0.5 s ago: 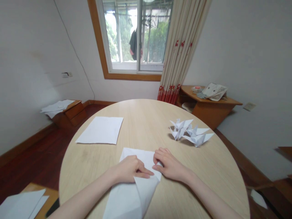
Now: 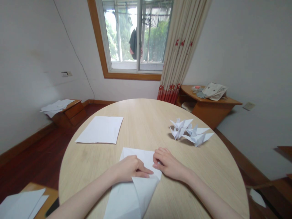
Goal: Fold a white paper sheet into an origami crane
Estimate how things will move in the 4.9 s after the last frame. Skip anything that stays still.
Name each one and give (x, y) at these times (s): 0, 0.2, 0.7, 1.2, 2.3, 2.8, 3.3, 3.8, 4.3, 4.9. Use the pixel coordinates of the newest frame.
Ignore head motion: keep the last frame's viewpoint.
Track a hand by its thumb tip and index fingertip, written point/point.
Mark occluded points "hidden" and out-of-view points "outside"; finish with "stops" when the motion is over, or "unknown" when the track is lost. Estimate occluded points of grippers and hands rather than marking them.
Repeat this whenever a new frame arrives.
left hand: (149, 177)/(152, 174) (148, 176)/(151, 172) (148, 171)/(151, 167) (150, 167)/(144, 173) (149, 168)/(148, 172) (149, 179)/(152, 165) (149, 179)/(152, 164) (149, 178)/(150, 170) stops
right hand: (153, 164)/(157, 166) (153, 162)/(156, 163) (153, 157)/(151, 155) (155, 158)/(150, 152) (156, 164)/(151, 142) (156, 157)/(151, 140) (157, 149)/(155, 136) (158, 152)/(153, 139) (158, 147)/(156, 137) (159, 144)/(156, 137)

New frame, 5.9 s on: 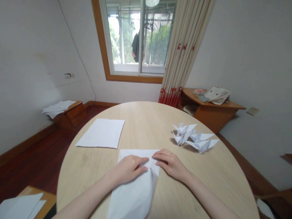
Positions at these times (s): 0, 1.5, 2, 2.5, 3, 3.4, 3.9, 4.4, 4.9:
creased white origami paper: (136, 184) (143, 172) (142, 164) (143, 155) (144, 154) (143, 155) (145, 153) (148, 151) (150, 150)
left hand: (147, 168)/(149, 161) (147, 171)/(153, 165) (148, 169)/(153, 166) (146, 163)/(148, 162) (143, 161)/(145, 157) (142, 162)/(144, 153) (142, 163)/(144, 154) (142, 161)/(143, 155) (144, 178)/(142, 165)
right hand: (156, 160)/(151, 158) (158, 163)/(150, 156) (158, 160)/(152, 153) (158, 163)/(151, 158) (158, 166)/(150, 162) (157, 171)/(149, 167) (157, 180)/(147, 173) (155, 181)/(146, 167) (156, 181)/(148, 165)

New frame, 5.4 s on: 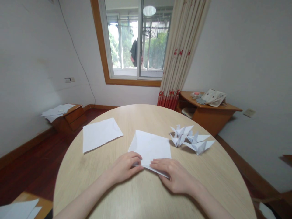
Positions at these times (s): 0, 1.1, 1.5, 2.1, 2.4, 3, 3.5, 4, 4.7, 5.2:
creased white origami paper: (151, 150) (148, 151) (146, 153) (144, 155) (144, 156) (143, 159) (141, 158) stops
left hand: (142, 167)/(141, 168) (140, 163)/(142, 165) (142, 165)/(143, 168) (142, 169)/(140, 168) (141, 170)/(142, 163) (143, 173)/(147, 166) (145, 174)/(151, 168) (144, 172)/(149, 165) stops
right hand: (163, 177)/(149, 167) (162, 156)/(160, 143) (160, 157)/(156, 146) (157, 161)/(152, 162) (155, 163)/(150, 163) (154, 165)/(148, 163) (155, 161)/(150, 156) (156, 158)/(155, 156) (155, 161)/(159, 164) (155, 166)/(158, 172)

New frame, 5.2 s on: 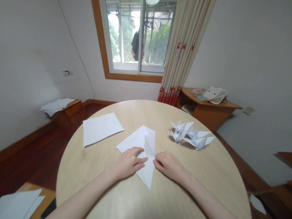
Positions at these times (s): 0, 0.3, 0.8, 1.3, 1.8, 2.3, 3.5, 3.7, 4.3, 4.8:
creased white origami paper: (141, 151) (140, 151) (140, 151) (140, 151) (141, 151) (140, 151) (142, 150) (143, 148) (144, 146) (145, 144)
left hand: (144, 165)/(149, 160) (145, 164)/(149, 160) (144, 165)/(149, 160) (144, 164)/(149, 161) (144, 164)/(147, 161) (143, 166)/(144, 164) (149, 175)/(148, 162) (149, 187)/(149, 162) (148, 169)/(144, 163) (144, 157)/(140, 154)
right hand: (155, 160)/(158, 166) (155, 167)/(158, 173) (155, 176)/(159, 184) (156, 186)/(161, 192) (154, 183)/(162, 186) (152, 162)/(149, 163) (156, 154)/(155, 157) (158, 152)/(157, 156) (159, 151)/(158, 155) (161, 150)/(159, 155)

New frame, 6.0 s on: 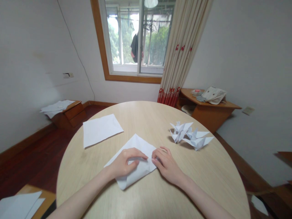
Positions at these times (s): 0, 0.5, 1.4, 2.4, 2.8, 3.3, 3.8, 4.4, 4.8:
creased white origami paper: (135, 162) (132, 170) (130, 179) (129, 181) (130, 182) stops
left hand: (140, 161)/(148, 161) (138, 164)/(151, 160) (146, 180)/(146, 168) (144, 176)/(149, 176) (143, 176)/(149, 174) (143, 175)/(149, 172) stops
right hand: (154, 158)/(154, 162) (151, 164)/(153, 167) (150, 168)/(151, 168) (153, 166)/(153, 167) (154, 164)/(153, 166) (154, 163)/(152, 165) (154, 162)/(154, 162) (159, 175)/(162, 178) (161, 170)/(162, 173)

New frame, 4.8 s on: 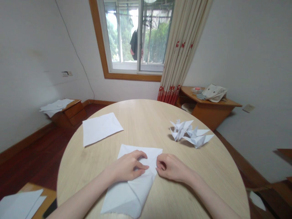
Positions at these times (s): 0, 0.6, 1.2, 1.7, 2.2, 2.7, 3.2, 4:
creased white origami paper: (132, 181) (132, 181) (132, 181) (132, 181) (132, 181) (132, 181) (131, 179) (139, 178)
left hand: (143, 172)/(150, 170) (148, 178)/(150, 170) (148, 178)/(150, 170) (148, 178)/(150, 171) (149, 177)/(149, 170) (149, 177)/(150, 167) (143, 167)/(151, 158) (146, 178)/(149, 154)
right hand: (161, 168)/(162, 171) (162, 160)/(164, 162) (164, 152)/(166, 155) (166, 149)/(167, 153) (163, 148)/(164, 151) (154, 164)/(154, 159) (154, 163)/(154, 159) (155, 160)/(153, 158)

